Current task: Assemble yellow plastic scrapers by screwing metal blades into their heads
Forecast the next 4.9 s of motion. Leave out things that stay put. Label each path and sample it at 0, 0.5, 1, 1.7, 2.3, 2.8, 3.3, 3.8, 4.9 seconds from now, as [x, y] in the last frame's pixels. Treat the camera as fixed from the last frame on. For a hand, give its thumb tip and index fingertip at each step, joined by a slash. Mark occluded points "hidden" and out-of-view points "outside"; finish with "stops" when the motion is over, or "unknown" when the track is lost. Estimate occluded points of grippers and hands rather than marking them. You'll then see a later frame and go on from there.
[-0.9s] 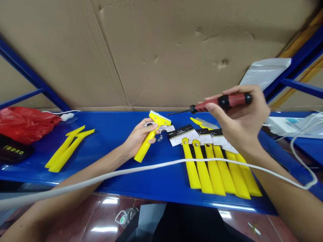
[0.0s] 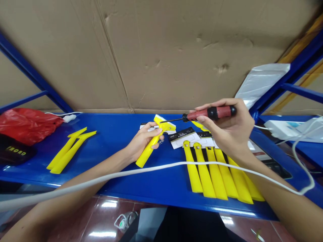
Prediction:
red and black screwdriver: [202, 115] [200, 122] [199, 122] [200, 123] [202, 120] [201, 120] [198, 121] [197, 118] [199, 121]
left hand: [164, 130]/[157, 126] [166, 131]/[159, 127] [167, 133]/[160, 128] [167, 133]/[160, 127] [168, 134]/[163, 130] [168, 134]/[162, 130] [167, 134]/[162, 129] [166, 134]/[161, 129] [168, 136]/[163, 131]
right hand: [195, 118]/[213, 109] [189, 129]/[206, 114] [190, 131]/[203, 114] [190, 130]/[205, 116] [191, 131]/[210, 109] [190, 130]/[208, 110] [190, 130]/[205, 109] [190, 130]/[205, 102] [188, 131]/[206, 111]

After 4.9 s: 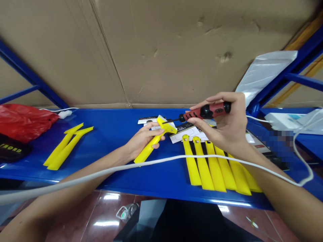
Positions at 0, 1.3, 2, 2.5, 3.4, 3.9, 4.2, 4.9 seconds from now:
right hand: [187, 124]/[206, 102] [187, 122]/[205, 103] [187, 126]/[202, 104] [188, 125]/[205, 105] [187, 129]/[209, 107] [188, 125]/[209, 107] [185, 128]/[209, 105] [187, 128]/[209, 95]

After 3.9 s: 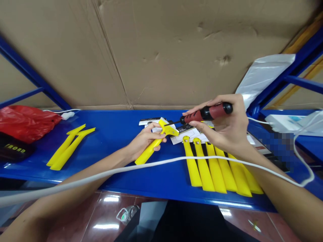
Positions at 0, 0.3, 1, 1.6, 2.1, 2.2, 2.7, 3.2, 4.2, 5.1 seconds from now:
yellow plastic scraper with blade: [155, 143] [156, 143] [156, 143] [156, 145] [157, 145] [156, 144] [156, 143] [156, 142] [147, 128] [149, 130]
red and black screwdriver: [200, 116] [201, 117] [199, 117] [201, 117] [204, 116] [203, 115] [196, 121] [201, 117] [223, 104] [203, 114]
left hand: [170, 137]/[161, 128] [170, 136]/[162, 128] [171, 136]/[163, 128] [172, 138]/[163, 130] [172, 137]/[163, 130] [171, 136]/[162, 129] [170, 135]/[161, 128] [169, 134]/[160, 126] [154, 120]/[149, 113] [160, 121]/[158, 115]
right hand: [188, 127]/[208, 108] [186, 129]/[209, 107] [187, 130]/[208, 97] [187, 126]/[211, 102] [188, 121]/[214, 105] [187, 126]/[212, 105] [184, 130]/[201, 112] [188, 123]/[208, 107] [202, 114]/[240, 98] [188, 124]/[210, 107]

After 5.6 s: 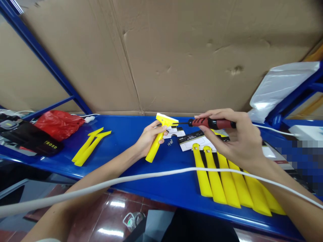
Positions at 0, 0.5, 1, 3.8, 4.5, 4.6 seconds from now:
right hand: [200, 130]/[207, 117] [202, 132]/[208, 122] [203, 128]/[207, 118] [200, 134]/[214, 112] [199, 134]/[212, 114] [200, 128]/[215, 110]

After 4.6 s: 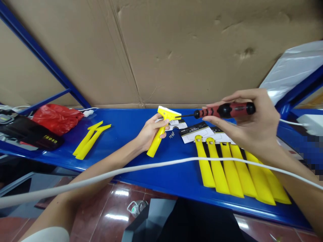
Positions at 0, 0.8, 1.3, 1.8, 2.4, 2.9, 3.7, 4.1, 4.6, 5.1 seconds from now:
yellow plastic scraper with blade: [160, 132] [161, 133] [161, 131] [161, 133] [161, 133] [161, 134] [160, 132] [159, 131] [157, 126] [155, 122]
red and black screwdriver: [216, 112] [217, 111] [215, 111] [212, 113] [209, 117] [209, 119] [210, 120] [207, 118] [205, 116] [196, 117]
left hand: [173, 121]/[168, 117] [173, 122]/[169, 118] [172, 122]/[168, 117] [173, 123]/[169, 118] [173, 123]/[169, 118] [174, 124]/[170, 119] [172, 122]/[168, 116] [172, 122]/[166, 116] [168, 117]/[163, 111] [164, 111]/[158, 106]
right hand: [204, 118]/[222, 97] [202, 125]/[227, 100] [201, 125]/[223, 99] [202, 125]/[216, 103] [203, 123]/[209, 112] [200, 125]/[217, 117] [199, 122]/[217, 121] [197, 125]/[206, 106] [201, 121]/[202, 116] [201, 124]/[203, 123]

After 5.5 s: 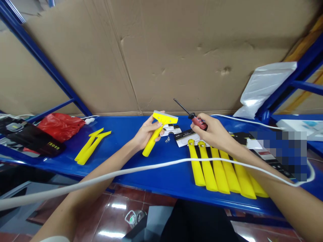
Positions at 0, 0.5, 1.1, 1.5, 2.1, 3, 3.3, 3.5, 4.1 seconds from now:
yellow plastic scraper with blade: [157, 132] [162, 141] [163, 142] [162, 144] [179, 117] [195, 109] [196, 109] [200, 104] [194, 107]
red and black screwdriver: [192, 116] [186, 122] [189, 120] [188, 121] [214, 101] [237, 98] [240, 97] [247, 95] [249, 91]
printed cardboard blade sleeve: hidden hidden [160, 127] [160, 127] [160, 127] [159, 125] [161, 119] [167, 116] [174, 120]
left hand: [164, 125]/[164, 111] [171, 128]/[175, 125] [172, 129]/[168, 123] [173, 131]/[169, 126] [161, 120]/[157, 121] [157, 126]/[150, 119] [158, 124]/[152, 122] [156, 122]/[153, 124] [159, 125]/[159, 130]
right hand: [191, 125]/[203, 127] [179, 132]/[185, 131] [179, 133]/[187, 129] [179, 136]/[186, 129] [200, 111]/[205, 112] [219, 97]/[225, 103] [222, 96]/[228, 103] [229, 92]/[234, 99] [224, 96]/[227, 102]

